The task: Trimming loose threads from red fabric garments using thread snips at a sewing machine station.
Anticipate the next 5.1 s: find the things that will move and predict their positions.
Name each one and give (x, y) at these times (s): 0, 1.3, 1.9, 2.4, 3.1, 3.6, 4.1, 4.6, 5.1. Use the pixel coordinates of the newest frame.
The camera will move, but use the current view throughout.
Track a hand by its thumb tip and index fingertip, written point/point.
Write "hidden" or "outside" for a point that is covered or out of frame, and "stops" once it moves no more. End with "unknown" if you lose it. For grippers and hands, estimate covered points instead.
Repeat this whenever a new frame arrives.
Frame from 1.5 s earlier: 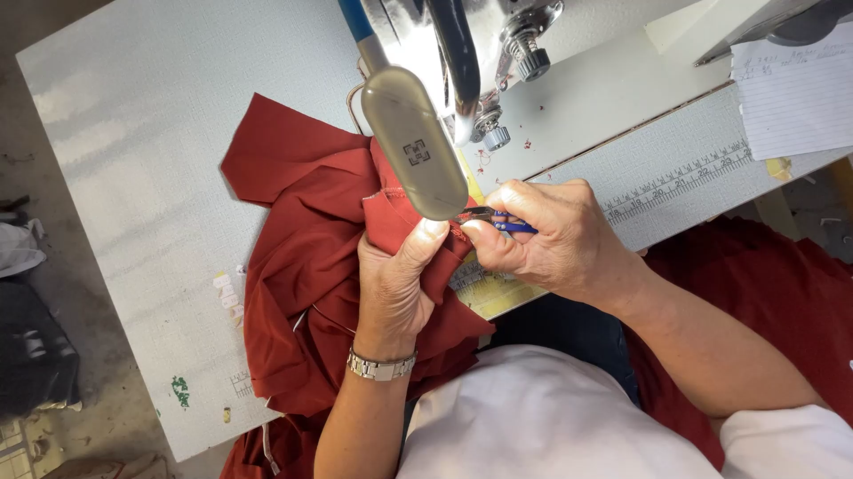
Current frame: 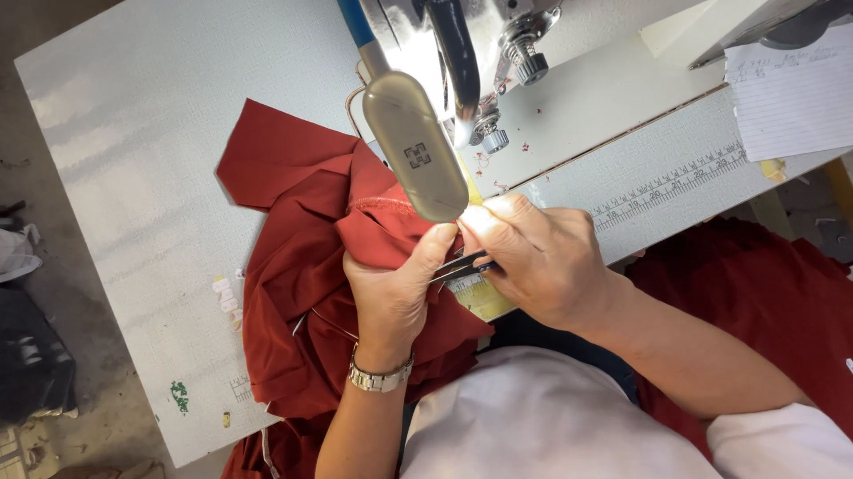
blue thread snips: (467, 265) (493, 222) (490, 221) (492, 222) (489, 254) (495, 254) (607, 182) (491, 226) (498, 227)
left hand: (452, 225)/(414, 199) (447, 221)/(438, 199) (433, 222)/(437, 194) (438, 223)/(442, 187) (462, 233)/(462, 255) (451, 223)/(435, 267) (441, 221)/(450, 221) (439, 217)/(449, 196) (443, 223)/(450, 216)
right hand: (462, 239)/(464, 218) (475, 224)/(483, 211) (472, 221)/(493, 212) (473, 227)/(498, 222) (501, 223)/(482, 222) (481, 217)/(474, 214) (551, 218)/(555, 219) (473, 235)/(493, 216) (483, 226)/(496, 228)

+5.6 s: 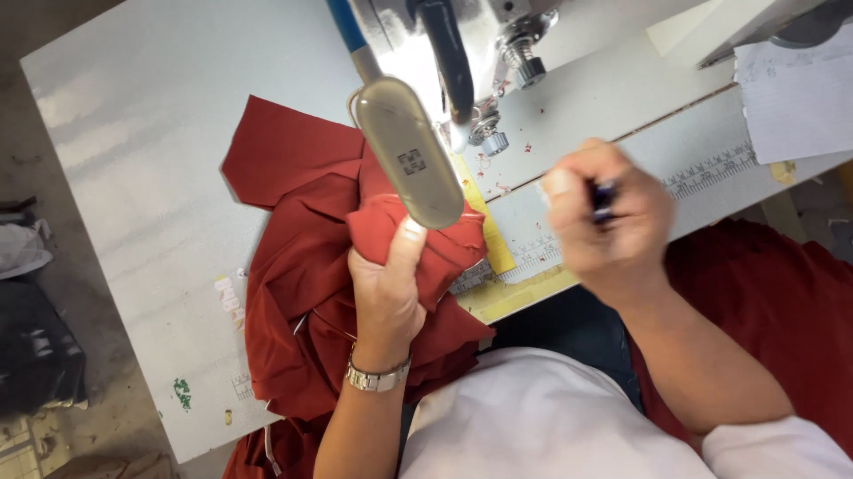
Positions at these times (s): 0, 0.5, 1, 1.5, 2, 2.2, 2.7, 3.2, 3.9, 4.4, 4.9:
blue thread snips: (601, 200) (516, 235) (488, 256) (496, 273) (548, 255) (498, 274) (527, 220) (503, 230) (513, 235) (524, 233) (515, 238)
left hand: (415, 215)/(424, 212) (432, 209)/(408, 189) (434, 215)/(417, 200) (460, 222)/(437, 212) (458, 222)/(431, 214) (473, 230)/(460, 225) (445, 220)/(426, 211) (461, 226)/(437, 201) (466, 236)/(445, 210) (475, 235)/(453, 215) (475, 247)/(460, 232)
right hand: (564, 171)/(557, 190) (470, 223)/(464, 219) (479, 207)/(469, 204) (477, 218)/(473, 212) (502, 215)/(499, 225) (493, 222)/(483, 216) (505, 232)/(517, 209) (487, 237)/(499, 224) (492, 242)/(506, 244) (506, 245)/(520, 237) (502, 243)/(516, 245)

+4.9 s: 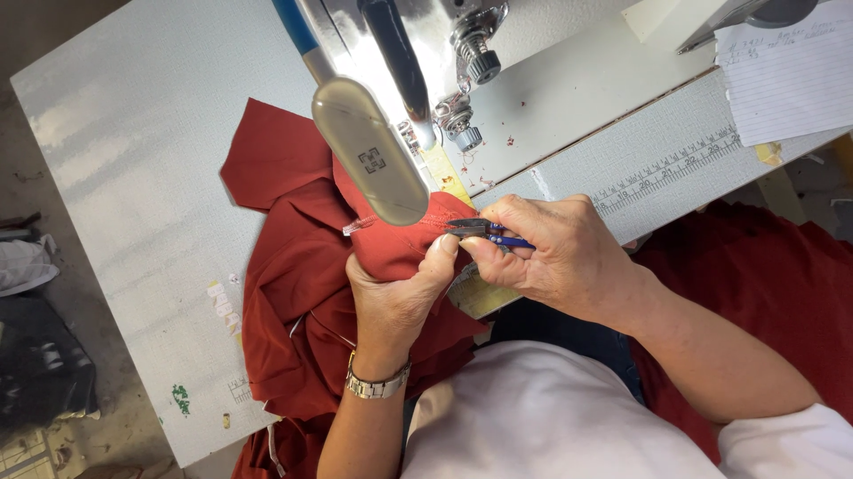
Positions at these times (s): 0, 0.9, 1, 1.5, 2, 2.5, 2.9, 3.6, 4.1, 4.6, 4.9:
blue thread snips: (489, 233) (526, 226) (526, 226) (491, 268) (596, 210) (478, 225) (487, 225) (521, 226) (467, 267) (553, 209) (473, 233)
left hand: (454, 243)/(437, 229) (418, 237)/(418, 238) (415, 229)/(415, 229) (435, 230)/(439, 249) (399, 219)/(411, 226) (393, 219)/(418, 190) (402, 220)/(424, 205) (410, 230)/(413, 233) (445, 238)/(454, 233) (405, 230)/(420, 245) (411, 231)/(427, 279)
right hand: (476, 238)/(490, 240) (502, 231)/(497, 228) (499, 233)/(496, 228) (477, 228)/(468, 214) (513, 224)/(523, 205) (466, 234)/(482, 215) (479, 225)/(489, 222) (492, 224)/(485, 213) (461, 224)/(459, 215) (514, 202)/(539, 213) (458, 247)/(476, 223)

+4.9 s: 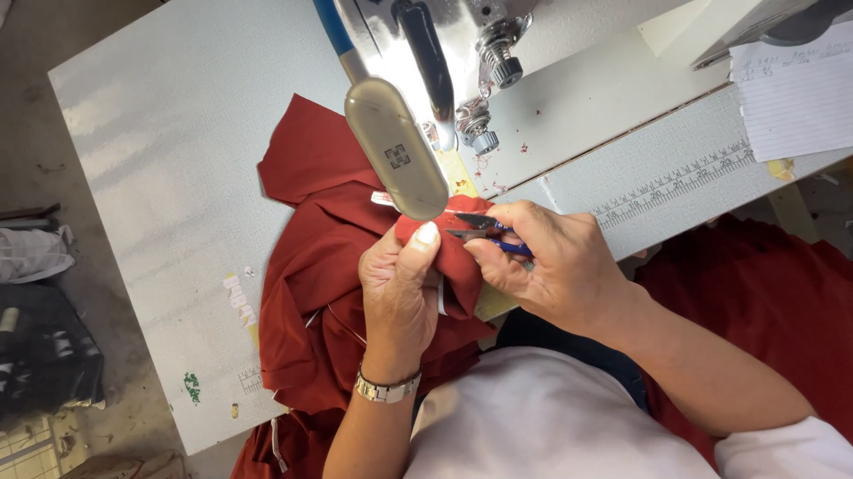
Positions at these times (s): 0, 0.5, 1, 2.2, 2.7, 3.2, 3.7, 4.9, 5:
red garment with white stripes: (346, 253) (351, 250) (351, 250) (381, 254) (409, 260) (415, 258) (417, 259) (420, 266) (419, 266)
blue thread snips: (489, 233) (489, 228) (501, 230) (498, 233) (529, 225) (542, 215) (547, 248) (500, 221) (495, 220)
left hand: (431, 228)/(444, 275) (447, 234)/(462, 231) (424, 230)/(437, 229) (292, 184)/(304, 177) (366, 213)/(352, 208) (379, 196)/(357, 192) (420, 199)/(401, 188) (431, 211)/(421, 174) (435, 214)/(424, 181)
right hand: (474, 246)/(492, 223) (478, 232)/(496, 228) (484, 232)/(503, 230) (455, 254)/(456, 247) (483, 237)/(484, 235) (505, 221)/(495, 220) (502, 217)/(492, 215) (482, 230)/(499, 207) (479, 228)/(495, 204)

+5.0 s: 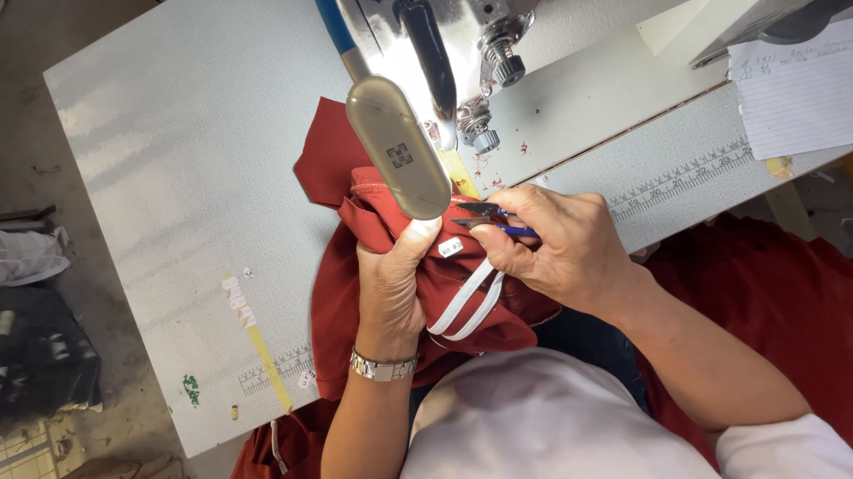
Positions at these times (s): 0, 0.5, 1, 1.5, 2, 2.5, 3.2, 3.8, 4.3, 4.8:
red garment with white stripes: (420, 266) (421, 265) (409, 252) (407, 250) (409, 252) (410, 251) (411, 254) (461, 274) (354, 293) (284, 276)
blue thread snips: (496, 220) (497, 214) (494, 217) (507, 216) (496, 222) (504, 225) (500, 288) (557, 173) (458, 226) (512, 236)
left hand: (436, 214)/(424, 181) (454, 212)/(427, 175) (459, 217)/(432, 181) (463, 220)/(434, 185) (466, 223)/(441, 193) (468, 223)/(441, 192) (439, 287)/(454, 233) (420, 228)/(417, 200) (294, 231)/(299, 226) (294, 176)/(300, 203)
right hand: (479, 228)/(496, 204) (487, 217)/(497, 216) (480, 220)/(495, 212) (491, 216)/(503, 219) (483, 230)/(505, 216) (486, 228)/(508, 225) (502, 276)/(474, 230) (537, 218)/(532, 219) (435, 231)/(410, 239) (471, 236)/(459, 210)

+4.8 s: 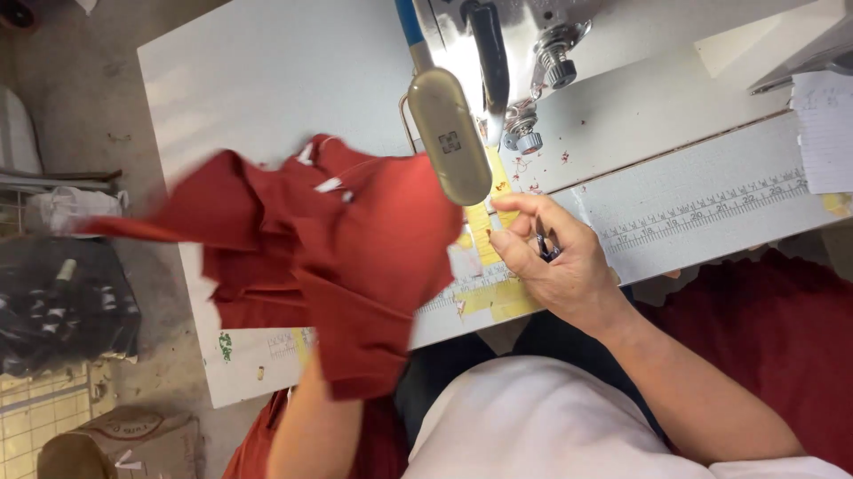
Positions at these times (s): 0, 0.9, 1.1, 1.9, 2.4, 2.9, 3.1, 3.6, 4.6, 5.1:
red garment with white stripes: (327, 253) (372, 246) (407, 251) (439, 244) (450, 243) (451, 242) (452, 243) (452, 242) (457, 247) (448, 255)
blue thread snips: (544, 239) (528, 268) (629, 218) (503, 229) (511, 226) (512, 222) (512, 223) (523, 201) (628, 226) (549, 215)
left hand: (348, 162)/(347, 188) (481, 223)/(475, 209) (448, 208)/(443, 206) (417, 196)/(436, 199) (423, 201)/(438, 196) (424, 195)/(441, 187) (424, 199)/(441, 191) (471, 210)/(449, 189) (485, 217)/(474, 201) (383, 192)/(392, 219)
right hand: (504, 235)/(495, 209) (507, 252)/(495, 238) (603, 208)/(599, 194) (474, 220)/(461, 215) (482, 220)/(469, 216) (486, 215)/(471, 214) (486, 216)/(472, 218) (513, 208)/(503, 216) (551, 255)/(554, 255) (504, 213)/(501, 215)

